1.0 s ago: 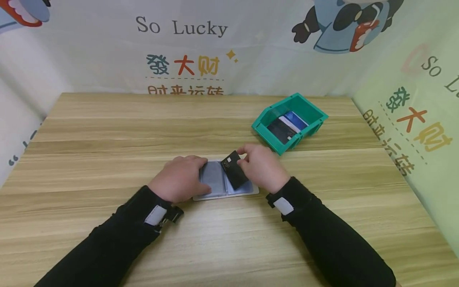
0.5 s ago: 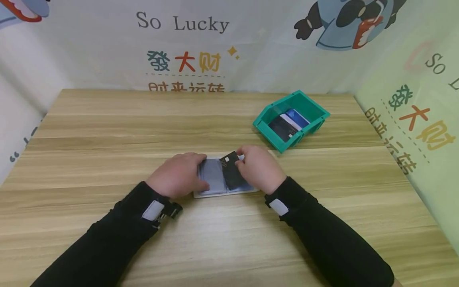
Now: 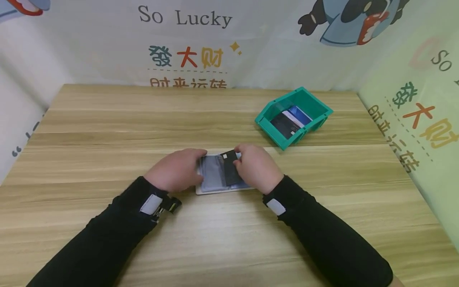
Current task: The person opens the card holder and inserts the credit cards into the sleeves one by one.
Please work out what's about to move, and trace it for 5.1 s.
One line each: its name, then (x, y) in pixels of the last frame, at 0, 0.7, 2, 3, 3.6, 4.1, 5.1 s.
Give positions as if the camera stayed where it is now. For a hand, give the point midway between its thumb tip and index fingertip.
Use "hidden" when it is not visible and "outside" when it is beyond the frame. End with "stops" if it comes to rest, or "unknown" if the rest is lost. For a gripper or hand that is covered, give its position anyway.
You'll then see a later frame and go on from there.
black credit card: (230, 168) (225, 170) (215, 172) stops
left hand: (201, 162) (201, 162) (202, 162) (209, 162) (214, 174) stops
right hand: (229, 156) (226, 159) (217, 168) (216, 170) (271, 118) (278, 125) (276, 128)

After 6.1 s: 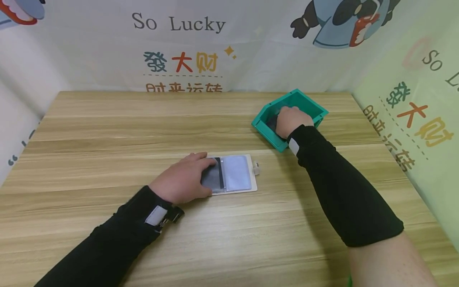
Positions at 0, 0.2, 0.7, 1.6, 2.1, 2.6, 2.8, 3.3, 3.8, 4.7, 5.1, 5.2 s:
black credit card: (273, 124) (275, 124) (279, 127) (283, 113) (264, 119) (234, 145) (229, 150) (222, 158) (215, 170) stops
left hand: (210, 175) (210, 175) (210, 175) (211, 173) (211, 164) (214, 150) (216, 147) (213, 147) (209, 154) stops
right hand: (274, 122) (273, 123) (272, 123) (279, 108) (262, 117) (235, 139) (230, 144) (227, 147) (235, 156) stops

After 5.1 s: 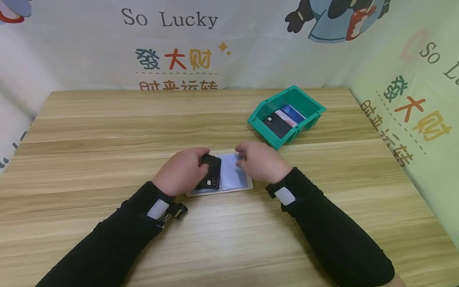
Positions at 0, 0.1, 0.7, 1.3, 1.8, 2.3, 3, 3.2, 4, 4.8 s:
black credit card: (209, 171) (209, 171) (211, 172) (215, 171) (219, 171) (223, 171) (227, 171) stops
left hand: (205, 156) (205, 156) (208, 158) (210, 157) (210, 158) (213, 158) (217, 159) (218, 161) (219, 164) (221, 166)

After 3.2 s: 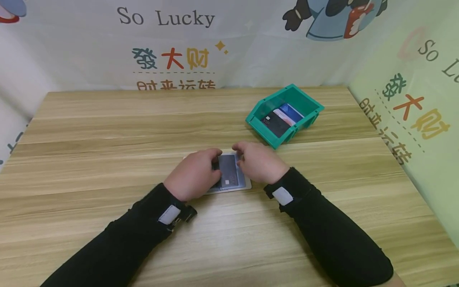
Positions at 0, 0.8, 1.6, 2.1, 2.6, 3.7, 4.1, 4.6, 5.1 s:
black credit card: (227, 171) (228, 171) (229, 171) (228, 171) (228, 171) (230, 172) (228, 169) (221, 169) (212, 173)
left hand: (216, 161) (217, 164) (219, 166) (218, 169) (218, 169) (209, 165) (204, 166) (205, 167) (200, 164)
right hand: (230, 153) (226, 163) (226, 164) (226, 164) (224, 159) (227, 152) (226, 145) (219, 154) (215, 161)

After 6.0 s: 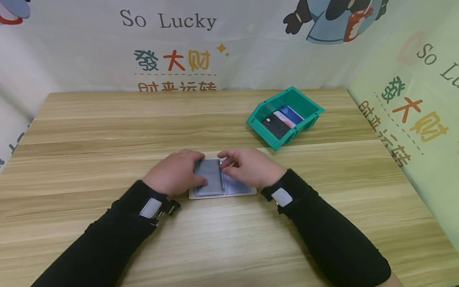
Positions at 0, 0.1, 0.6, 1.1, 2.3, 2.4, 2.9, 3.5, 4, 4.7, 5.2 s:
black credit card: (276, 126) (276, 126) (276, 126) (270, 124) (267, 122) (267, 122) (271, 123) (275, 115) (280, 107) (248, 137) (235, 156)
right hand: (217, 162) (219, 158) (263, 117) (271, 127) (269, 120) (269, 119) (269, 117) (272, 111) (277, 102) (247, 129) (232, 145)

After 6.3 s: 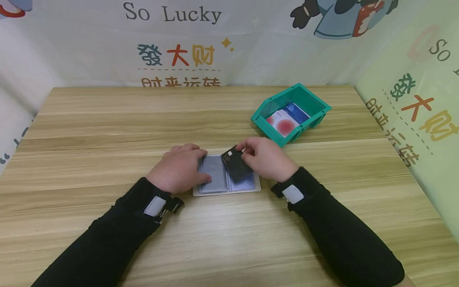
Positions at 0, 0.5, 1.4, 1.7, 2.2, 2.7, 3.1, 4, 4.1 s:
white card holder with clear sleeves: (227, 175) (227, 174) (227, 174) (227, 174) (226, 175) (226, 175) (226, 175) (222, 184) (221, 184)
black credit card: (236, 163) (232, 165) (225, 170) (223, 172) (220, 172) (216, 173) (215, 173) (211, 180) (210, 180)
right hand: (234, 153) (232, 156) (226, 164) (224, 166) (222, 167) (220, 170) (218, 171) (214, 171) (215, 172)

